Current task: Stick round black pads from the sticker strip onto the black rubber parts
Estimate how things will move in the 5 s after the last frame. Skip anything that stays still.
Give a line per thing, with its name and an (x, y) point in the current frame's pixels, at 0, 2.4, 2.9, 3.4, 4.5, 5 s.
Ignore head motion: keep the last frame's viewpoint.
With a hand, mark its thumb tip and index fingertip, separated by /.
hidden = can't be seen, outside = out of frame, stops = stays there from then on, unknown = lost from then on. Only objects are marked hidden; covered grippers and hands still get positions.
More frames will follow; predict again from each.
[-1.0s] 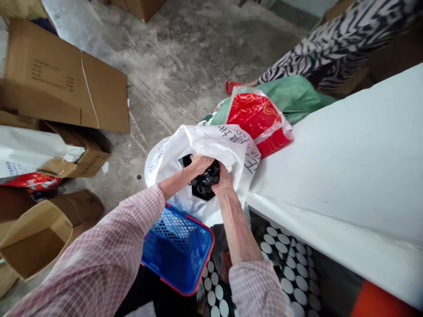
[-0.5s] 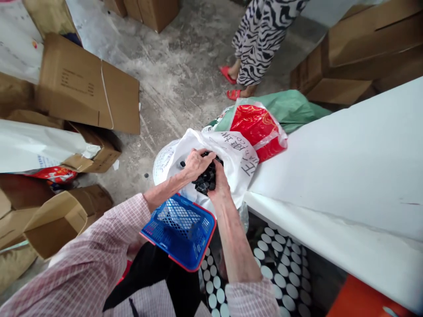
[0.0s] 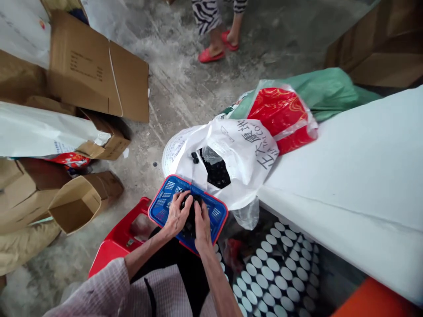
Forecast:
handful of small black parts: hidden hidden (225, 166) (196, 207) hidden hidden

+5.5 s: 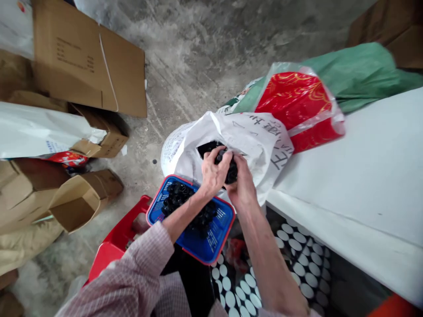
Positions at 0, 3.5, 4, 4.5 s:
blue plastic basket with red rim: (191, 219) hidden outside outside
left hand: (227, 152)/(225, 149) outside outside outside

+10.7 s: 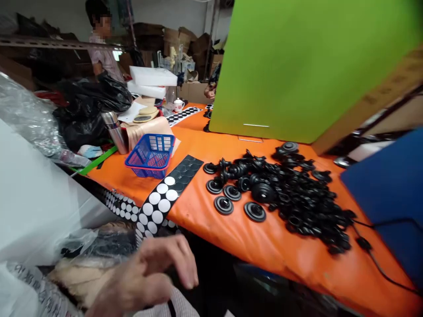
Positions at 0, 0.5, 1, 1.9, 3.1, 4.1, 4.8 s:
black rubber disc: (223, 204) (223, 204) (223, 204) (225, 215) (249, 231) (234, 230) (201, 200)
small black plastic knob: hidden hidden hidden (266, 232) hidden (243, 233) (203, 197)

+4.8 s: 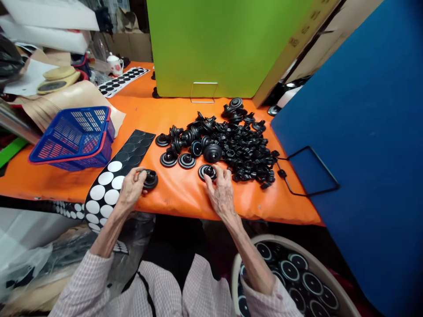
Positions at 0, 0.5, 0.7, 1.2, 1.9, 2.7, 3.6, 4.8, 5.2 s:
black rubber disc: (149, 180) (140, 174) stops
black rubber disc: (207, 173) (178, 184) (182, 186) (177, 191) (182, 191) (181, 192) (182, 189) (159, 185) (152, 177)
small black plastic knob: (151, 176) (136, 166) stops
small black plastic knob: hidden hidden hidden (207, 185) hidden hidden (185, 194) (165, 182) (151, 174)
left hand: (148, 172)/(146, 169) (183, 177)/(186, 180) (180, 178)/(184, 182) (179, 186)/(183, 187) (190, 195)/(189, 188) (184, 200)/(183, 189) (189, 200)/(185, 187) (162, 179)/(163, 179) (150, 175)/(149, 173)
right hand: (207, 175)/(209, 167) (217, 180)/(217, 171) (237, 174)/(236, 168) (208, 189)/(204, 184) (193, 198)/(192, 183) (185, 199)/(187, 192) (190, 195)/(190, 188) (183, 181)/(186, 172) (186, 163)/(185, 160)

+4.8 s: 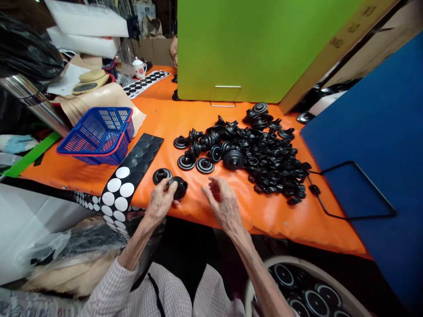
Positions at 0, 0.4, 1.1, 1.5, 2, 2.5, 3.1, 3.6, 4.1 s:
black rubber disc: (176, 188) (171, 179) stops
black rubber disc: (205, 165) (206, 168) (199, 193) (200, 194) (204, 195) (198, 199) (197, 200) (197, 199) (197, 192)
small black plastic knob: (183, 186) (170, 176) stops
small black plastic knob: hidden hidden (233, 193) (212, 198) (206, 198) (201, 198) (204, 200) (204, 197) hidden
left hand: (180, 182)/(180, 182) (169, 176)/(167, 175) (201, 189)/(203, 191) (206, 192)/(206, 192) (209, 201)/(208, 191) (197, 193)/(204, 192) (201, 197)/(205, 193) (200, 194)/(204, 192) (201, 194)/(202, 188)
right hand: (202, 186)/(205, 177) (205, 167)/(203, 164) (233, 195)/(231, 194) (209, 202)/(210, 194) (210, 201)/(211, 191) (205, 201)/(206, 195) (199, 206)/(202, 194) (201, 201)/(203, 197) (203, 195)/(206, 185)

